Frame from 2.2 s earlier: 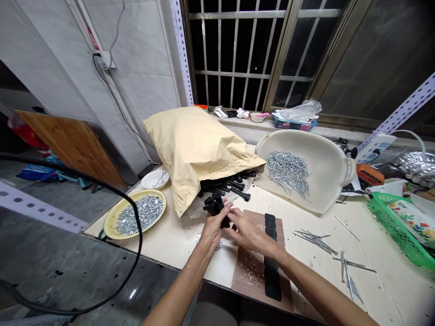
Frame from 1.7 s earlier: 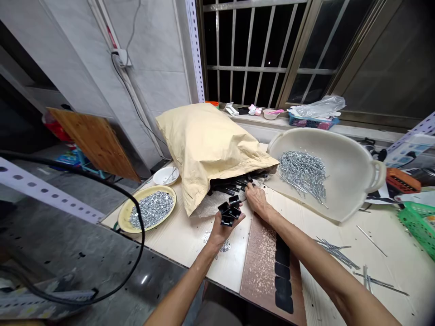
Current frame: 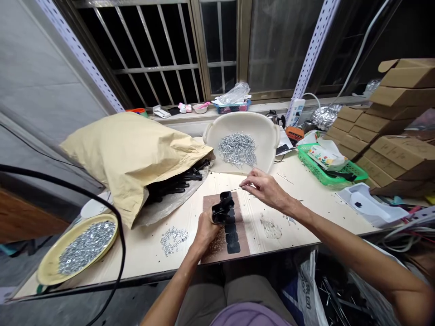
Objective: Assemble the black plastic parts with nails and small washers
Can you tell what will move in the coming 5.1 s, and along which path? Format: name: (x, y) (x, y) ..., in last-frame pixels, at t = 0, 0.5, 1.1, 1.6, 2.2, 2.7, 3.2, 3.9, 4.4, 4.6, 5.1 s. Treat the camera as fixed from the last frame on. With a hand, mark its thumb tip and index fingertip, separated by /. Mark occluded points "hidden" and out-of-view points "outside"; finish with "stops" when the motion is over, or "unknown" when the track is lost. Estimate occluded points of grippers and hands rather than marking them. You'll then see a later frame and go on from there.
bunch of black plastic parts: (222, 208) (223, 208) (215, 204) (224, 205) (215, 202) (226, 201) (217, 199) (212, 201) (235, 205) (232, 206) (209, 203)
long steel nail: hidden hidden (283, 203) (243, 195) hidden hidden hidden hidden hidden hidden hidden
long steel nail: hidden hidden hidden hidden (286, 204) (243, 196) hidden hidden hidden hidden hidden
long steel nail: hidden hidden hidden hidden hidden hidden hidden (279, 188) (235, 197) (233, 200) hidden
long steel nail: hidden hidden hidden hidden hidden (297, 206) (297, 206) (297, 206) (297, 206) (297, 206) (289, 201)
left hand: (224, 219)/(227, 214) (229, 219)/(231, 214) (234, 215)/(233, 208) (240, 218)/(236, 213) (232, 214)/(229, 209) (243, 214)/(239, 206) (237, 211)/(233, 203) (231, 211)/(229, 208) (246, 219)/(239, 219) (248, 219)/(239, 220) (228, 210)/(223, 207)
right hand: (245, 186)/(242, 187) (251, 183)/(245, 172) (291, 207)/(288, 206) (253, 189)/(251, 192) (288, 206)/(295, 211) (253, 189)/(257, 173) (269, 187)/(266, 185) (285, 192)/(279, 188) (244, 188)/(244, 179) (237, 197)/(236, 189) (289, 198)/(289, 204)

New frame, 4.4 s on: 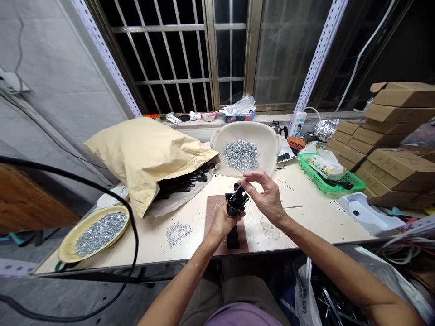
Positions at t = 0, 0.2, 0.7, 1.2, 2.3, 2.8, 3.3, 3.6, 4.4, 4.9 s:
bunch of black plastic parts: (236, 201) (234, 202) (213, 198) (223, 195) (225, 190) (226, 179) (227, 179) (230, 180) (230, 170) (223, 171)
long steel nail: (293, 206) (293, 206) (287, 204) (260, 184) hidden hidden hidden hidden hidden hidden
left hand: (246, 214)/(240, 215) (248, 215)/(239, 215) (230, 204)/(225, 203) (238, 206)/(233, 208) (236, 202)/(236, 202) (226, 178)/(227, 178) (228, 174)/(228, 171) (230, 179)/(228, 176) (229, 172)/(231, 168) (226, 183)/(225, 172)
right hand: (245, 183)/(245, 176) (238, 191)/(238, 185) (288, 201)/(287, 207) (268, 186)/(264, 184) (231, 194)/(227, 201) (229, 183)/(228, 180) (224, 185)/(220, 180) (225, 183)/(224, 184) (224, 174)/(222, 171) (212, 175)/(212, 171)

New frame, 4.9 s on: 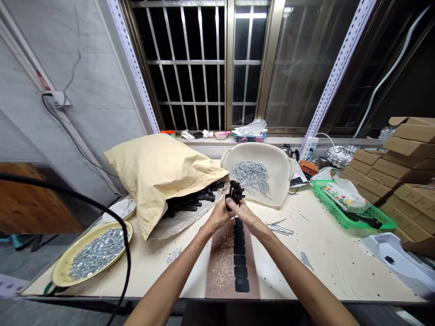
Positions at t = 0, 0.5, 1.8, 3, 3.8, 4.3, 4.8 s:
bunch of black plastic parts: (235, 194) (211, 191) (245, 213) (239, 208) stops
black plastic part with nail: hidden hidden hidden (246, 264) (243, 268) (235, 261) (242, 272)
left hand: (239, 209)/(239, 196) (220, 194)/(213, 191) (250, 216)/(254, 200) (195, 257)/(195, 262) (203, 243)/(205, 245) (221, 252)/(221, 252) (227, 265)/(225, 263)
right hand: (227, 200)/(225, 194) (240, 217)/(248, 198) (262, 222)/(258, 219) (246, 267)/(245, 259) (240, 270)/(231, 257) (234, 265)/(225, 252) (240, 276)/(231, 264)

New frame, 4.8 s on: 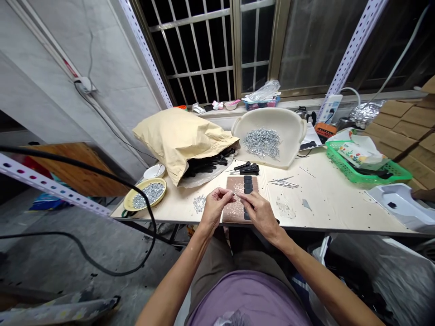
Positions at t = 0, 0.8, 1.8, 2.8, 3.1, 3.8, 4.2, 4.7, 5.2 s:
black plastic part with nail: (245, 199) (289, 212) (286, 195) (278, 196) (277, 196) (278, 196) (280, 186) (276, 178) (274, 189)
left hand: (233, 193)/(232, 194) (248, 194)/(249, 195) (251, 181)/(252, 183) (243, 184)/(244, 187) (243, 184)/(243, 188) (243, 185)/(243, 191) (238, 185)/(239, 181) (238, 190)/(239, 182) (237, 191)/(238, 182)
right hand: (243, 201)/(237, 195) (257, 199)/(256, 200) (259, 186)/(258, 187) (248, 188)/(248, 190) (250, 189)/(247, 190) (250, 190)/(249, 192) (255, 182)/(256, 184) (255, 183)/(255, 187) (253, 190)/(252, 196)

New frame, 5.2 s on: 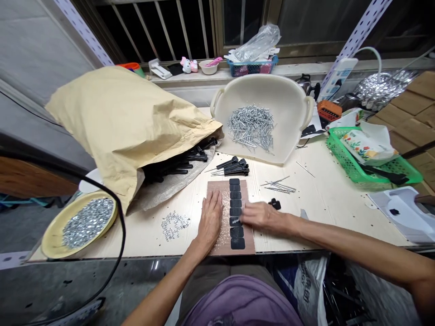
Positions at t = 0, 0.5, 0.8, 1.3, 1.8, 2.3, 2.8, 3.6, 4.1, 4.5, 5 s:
black plastic part with nail: (271, 206) (272, 198) (291, 212) (290, 216) stops
black plastic part with nail: hidden hidden hidden hidden (219, 156) (238, 214) (257, 219) (261, 217) (263, 219) (273, 208) (272, 197)
left hand: (221, 207)/(223, 193) (221, 207)/(224, 193) (220, 208)/(223, 194) (190, 207)/(194, 199) (183, 219)/(187, 219) (188, 207)/(190, 210) (207, 205)/(208, 206) (214, 207)/(214, 203) (218, 207)/(218, 204) (213, 198)/(219, 196) (221, 209)/(223, 197)
right hand: (243, 210)/(241, 214) (243, 207)/(242, 210) (262, 216)/(258, 215) (218, 170)/(218, 171) (214, 158)/(212, 158) (216, 209)/(205, 204) (223, 210)/(216, 205) (225, 208)/(228, 209) (228, 209)/(226, 209) (240, 200)/(239, 200) (243, 202)/(243, 204)

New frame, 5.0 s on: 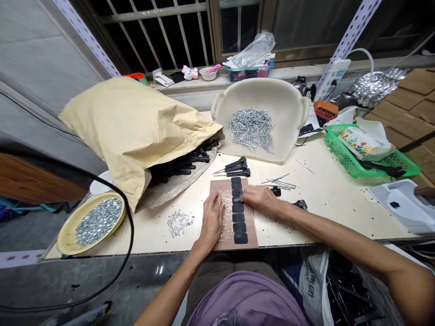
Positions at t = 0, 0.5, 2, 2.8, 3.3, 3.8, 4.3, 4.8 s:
black plastic part with nail: (272, 192) (271, 191) (287, 209) stops
black plastic part with nail: hidden hidden hidden (230, 163) (226, 208) (259, 212) (262, 211) (264, 211)
left hand: (223, 206)/(225, 194) (224, 206)/(225, 194) (206, 207)/(209, 196) (190, 215)/(194, 218) (203, 204)/(204, 204) (210, 202)/(210, 203) (216, 204)/(216, 201) (219, 204)/(218, 205)
right hand: (245, 198)/(245, 201) (244, 199)/(244, 203) (234, 172)/(234, 173) (228, 165)/(222, 162) (219, 210)/(210, 205) (227, 210)/(219, 204) (231, 207)/(227, 205) (231, 207)/(231, 207)

